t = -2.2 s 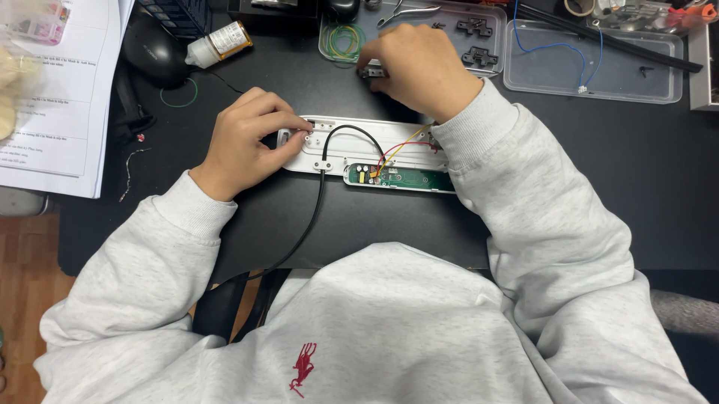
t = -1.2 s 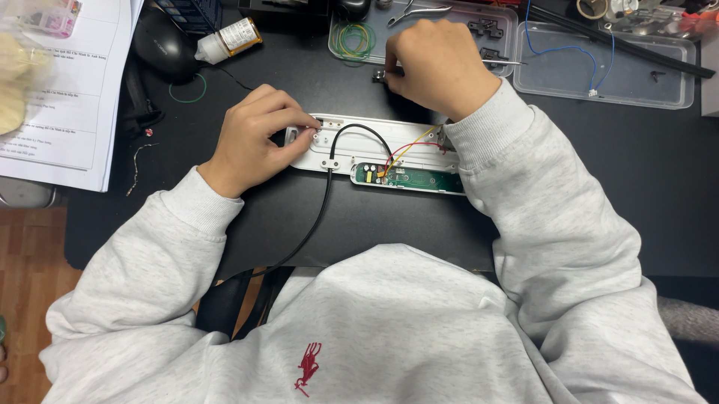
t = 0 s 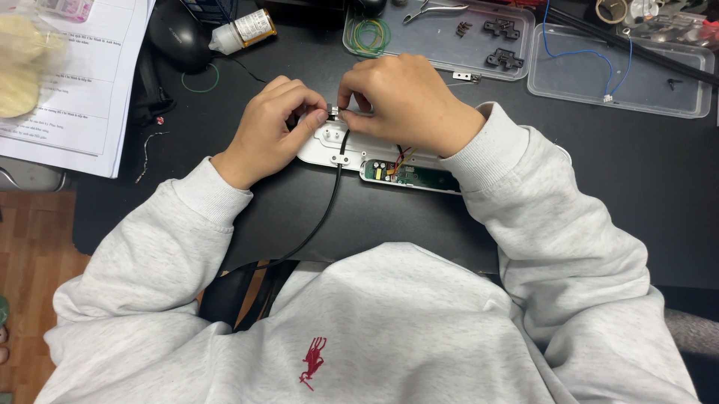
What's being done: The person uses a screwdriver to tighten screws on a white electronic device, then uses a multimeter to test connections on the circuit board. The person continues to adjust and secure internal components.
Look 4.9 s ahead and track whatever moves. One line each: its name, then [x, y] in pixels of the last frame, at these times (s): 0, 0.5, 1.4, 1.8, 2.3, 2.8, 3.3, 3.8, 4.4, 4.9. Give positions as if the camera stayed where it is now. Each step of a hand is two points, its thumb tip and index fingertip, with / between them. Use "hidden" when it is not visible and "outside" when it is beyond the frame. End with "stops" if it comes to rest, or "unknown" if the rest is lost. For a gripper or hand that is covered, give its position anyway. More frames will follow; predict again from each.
red-handled screwdriver: [425, 85] [421, 86] hidden hidden hidden [428, 89] [433, 90] [438, 92] stops
left hand: [325, 112]/[323, 115] [326, 111]/[324, 114] [325, 115]/[323, 114] [328, 114]/[325, 116] [330, 115]/[327, 116] [336, 116]/[331, 116] [334, 108]/[329, 109] [342, 108]/[333, 111] [337, 109]/[343, 110] [335, 113]/[342, 114]
right hand: [348, 111]/[351, 107] [348, 113]/[352, 107] [357, 106]/[356, 111] [376, 114]/[358, 122] [378, 111]/[359, 122] [372, 113]/[356, 124] [371, 115]/[360, 125] [373, 113]/[349, 119] [376, 114]/[352, 120] [379, 113]/[352, 120]

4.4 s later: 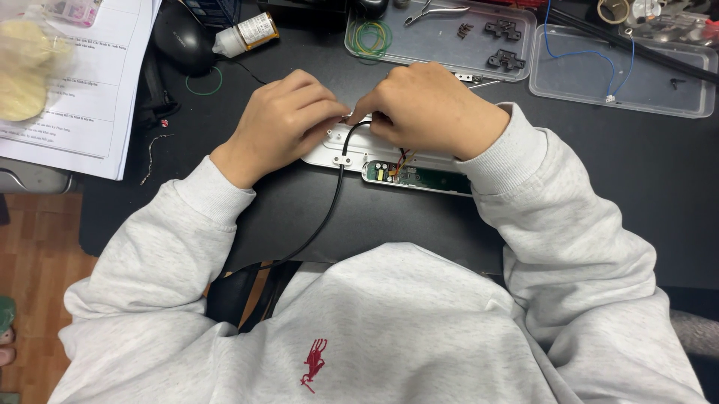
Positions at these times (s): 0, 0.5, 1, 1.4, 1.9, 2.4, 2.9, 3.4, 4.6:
left hand: [337, 111]/[343, 111] [334, 115]/[342, 115] [332, 120]/[342, 118] [323, 118]/[336, 118] [323, 115]/[334, 120] [343, 113]/[334, 116] [344, 113]/[334, 115] [334, 115]/[332, 120] [327, 108]/[329, 124]

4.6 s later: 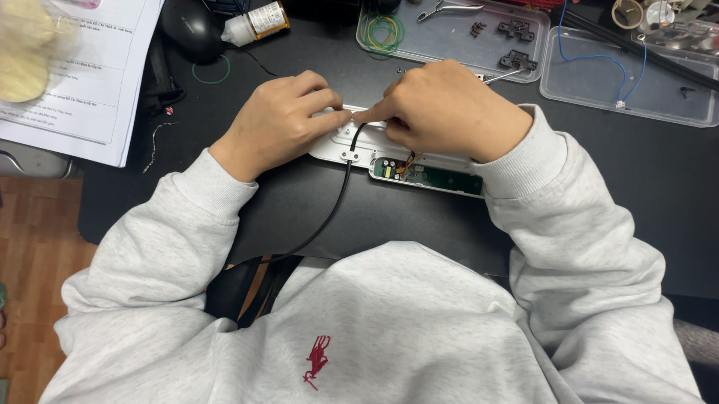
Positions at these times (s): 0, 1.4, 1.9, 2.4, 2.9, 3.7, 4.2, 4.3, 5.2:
red-handled screwdriver: [462, 90] [468, 119] stops
small dark screw: hidden [397, 76] [397, 76] [399, 76] [400, 76] [353, 113] [353, 117] [353, 118] hidden
left hand: [337, 102]/[339, 118] [344, 113]/[342, 119] [374, 80]/[380, 81] [395, 72]/[389, 77] [397, 76]/[382, 76] [349, 113]/[354, 115] [349, 116]/[352, 120] [348, 116]/[351, 119] [352, 115]/[345, 111]
right hand: [394, 120]/[350, 119] [397, 143]/[354, 118] [397, 148]/[360, 119] [396, 146]/[359, 121] [394, 150]/[361, 121] [400, 146]/[355, 122] stops

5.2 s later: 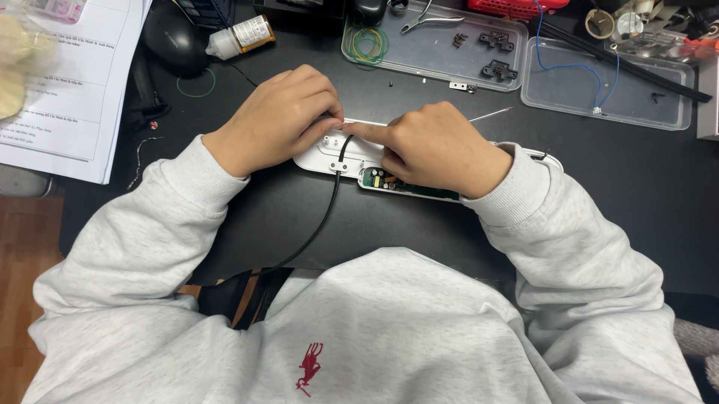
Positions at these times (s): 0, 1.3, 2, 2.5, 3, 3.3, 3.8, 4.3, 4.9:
red-handled screwdriver: [454, 125] [453, 126] [454, 126] [452, 126] [445, 121] [446, 121] [445, 120] [430, 115] [368, 78]
left hand: [340, 121]/[333, 117] [346, 123]/[334, 121] [342, 127]/[334, 123] [345, 125]/[331, 122] [344, 123]/[333, 122] [344, 124]/[336, 123] [337, 126]/[338, 127] [343, 129]/[339, 126] [344, 133]/[343, 130]
right hand: [390, 149]/[343, 127] [390, 148]/[337, 125] [390, 148]/[338, 127] [390, 147]/[334, 126] [388, 140]/[365, 122] [392, 130]/[367, 112] [393, 128]/[370, 113] [392, 129]/[371, 106] [351, 80]/[366, 46]

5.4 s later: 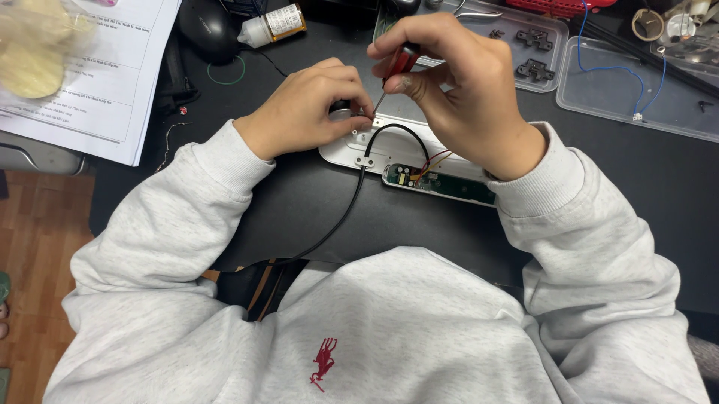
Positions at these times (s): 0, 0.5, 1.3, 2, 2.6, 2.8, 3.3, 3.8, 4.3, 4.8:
red-handled screwdriver: [393, 74] [390, 81] [388, 90] [389, 84] [391, 90] [391, 88] [392, 97] stops
left hand: [370, 125]/[370, 121] [371, 126]/[369, 119] [369, 125]/[367, 118] [372, 125]/[369, 117] [371, 123]/[370, 119] [371, 124]/[372, 118] [371, 123]/[357, 120] [372, 124]/[370, 118] [370, 124]/[376, 113] [370, 124]/[377, 108]
right hand: [377, 75]/[386, 48] [372, 84]/[378, 57] [363, 94]/[365, 73] [384, 80]/[365, 48] [405, 95]/[359, 68] [382, 95]/[362, 45] [373, 92]/[368, 77] [399, 103]/[362, 74] [385, 97]/[364, 49] [371, 95]/[360, 68]

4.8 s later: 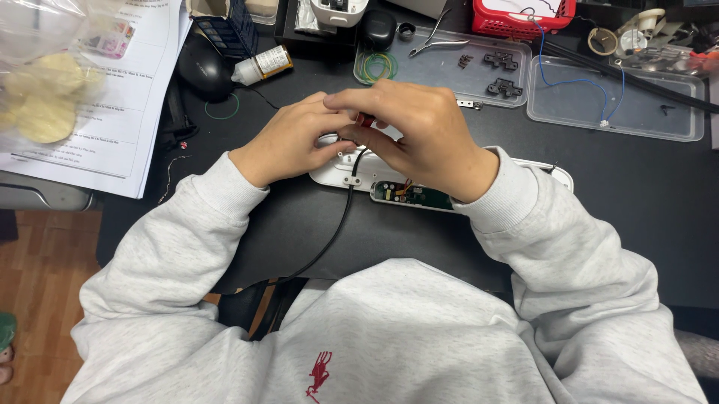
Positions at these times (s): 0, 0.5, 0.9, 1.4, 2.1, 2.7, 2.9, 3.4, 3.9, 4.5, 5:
white device housing with circuit board: [438, 175] [438, 175] [438, 175] [438, 175] [438, 175] [438, 175] [438, 175] [441, 177] [353, 163] [344, 175] [344, 178]
red-handled screwdriver: [364, 122] [361, 121] [362, 119] [364, 126] [359, 120] [361, 126] [360, 128] [440, 68] [550, 72] [502, 107] [500, 115]
left hand: [353, 148]/[359, 133] [353, 147]/[356, 138] [352, 147]/[357, 138] [351, 150]/[350, 137] [354, 148]/[359, 137] [353, 147]/[348, 136] [348, 147]/[342, 137] [352, 148]/[371, 141] [255, 117]/[280, 117] [400, 194]/[400, 166] [402, 195]/[400, 170]
right hand: [346, 123]/[333, 102] [369, 126]/[338, 111] [358, 124]/[336, 90] [340, 130]/[332, 103] [350, 123]/[331, 84] [346, 122]/[350, 121] [338, 126]/[348, 121] [417, 65]/[436, 39] [549, 71]/[538, 42] [483, 111]/[492, 100] [481, 108]/[484, 104]

